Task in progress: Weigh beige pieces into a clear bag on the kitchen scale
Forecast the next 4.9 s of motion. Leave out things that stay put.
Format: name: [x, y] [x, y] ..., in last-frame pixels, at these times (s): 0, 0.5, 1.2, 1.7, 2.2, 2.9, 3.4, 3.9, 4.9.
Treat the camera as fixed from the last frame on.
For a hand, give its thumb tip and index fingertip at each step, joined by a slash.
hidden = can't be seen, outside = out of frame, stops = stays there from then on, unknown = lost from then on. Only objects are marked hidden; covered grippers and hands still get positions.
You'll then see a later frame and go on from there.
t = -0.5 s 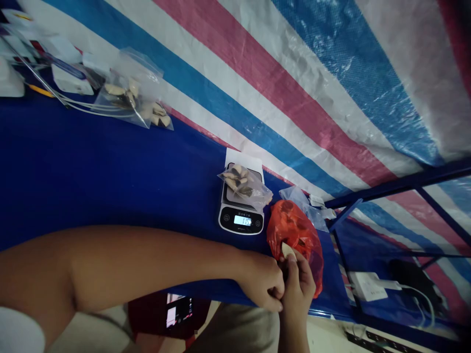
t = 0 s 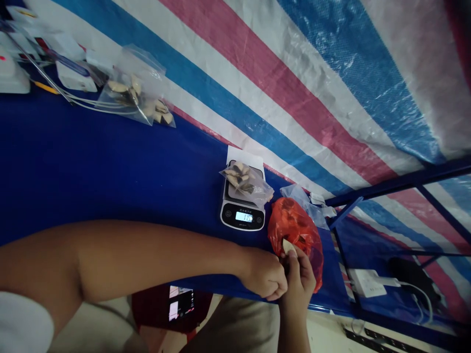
beige piece: [288, 246] [288, 246] [288, 246] [288, 246] [290, 246] [270, 207] [267, 195] hidden hidden
small clear bag of beige pieces: [247, 183] [247, 183] [247, 183] [247, 183] [247, 183] [247, 183] [247, 183] [249, 185] [255, 190]
left hand: [273, 288]/[269, 302] [264, 292]/[262, 298] [263, 288]/[259, 291] [265, 288]/[259, 291] [262, 287]/[260, 290] [261, 289]/[260, 291] [260, 286]/[259, 290] [262, 176]/[264, 185] [256, 190]/[259, 185]
right hand: [292, 251]/[288, 248] [291, 250]/[287, 247] [292, 250]/[288, 247] [291, 249]/[288, 246] [294, 250]/[289, 247] [272, 205]/[270, 205] [278, 206]/[275, 204] [263, 197]/[263, 197] [264, 198]/[260, 198]

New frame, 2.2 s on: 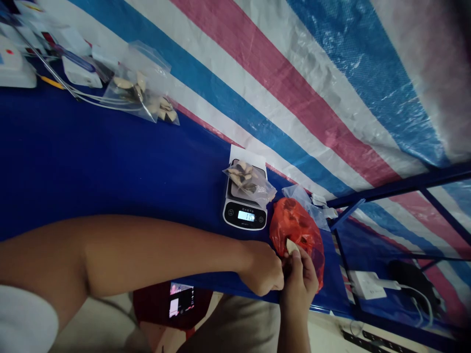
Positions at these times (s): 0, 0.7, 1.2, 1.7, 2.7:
beige piece: [291, 246] [273, 206] [269, 195] hidden hidden
small clear bag of beige pieces: [249, 181] [249, 181] [249, 181] [251, 184] [257, 189]
left hand: [264, 286]/[262, 289] [263, 288]/[261, 290] [261, 285]/[260, 289] [266, 175]/[268, 184] [259, 190]/[262, 185]
right hand: [295, 250]/[291, 247] [275, 204]/[272, 205] [281, 206]/[277, 204] [266, 196]/[265, 196] [267, 197]/[262, 197]

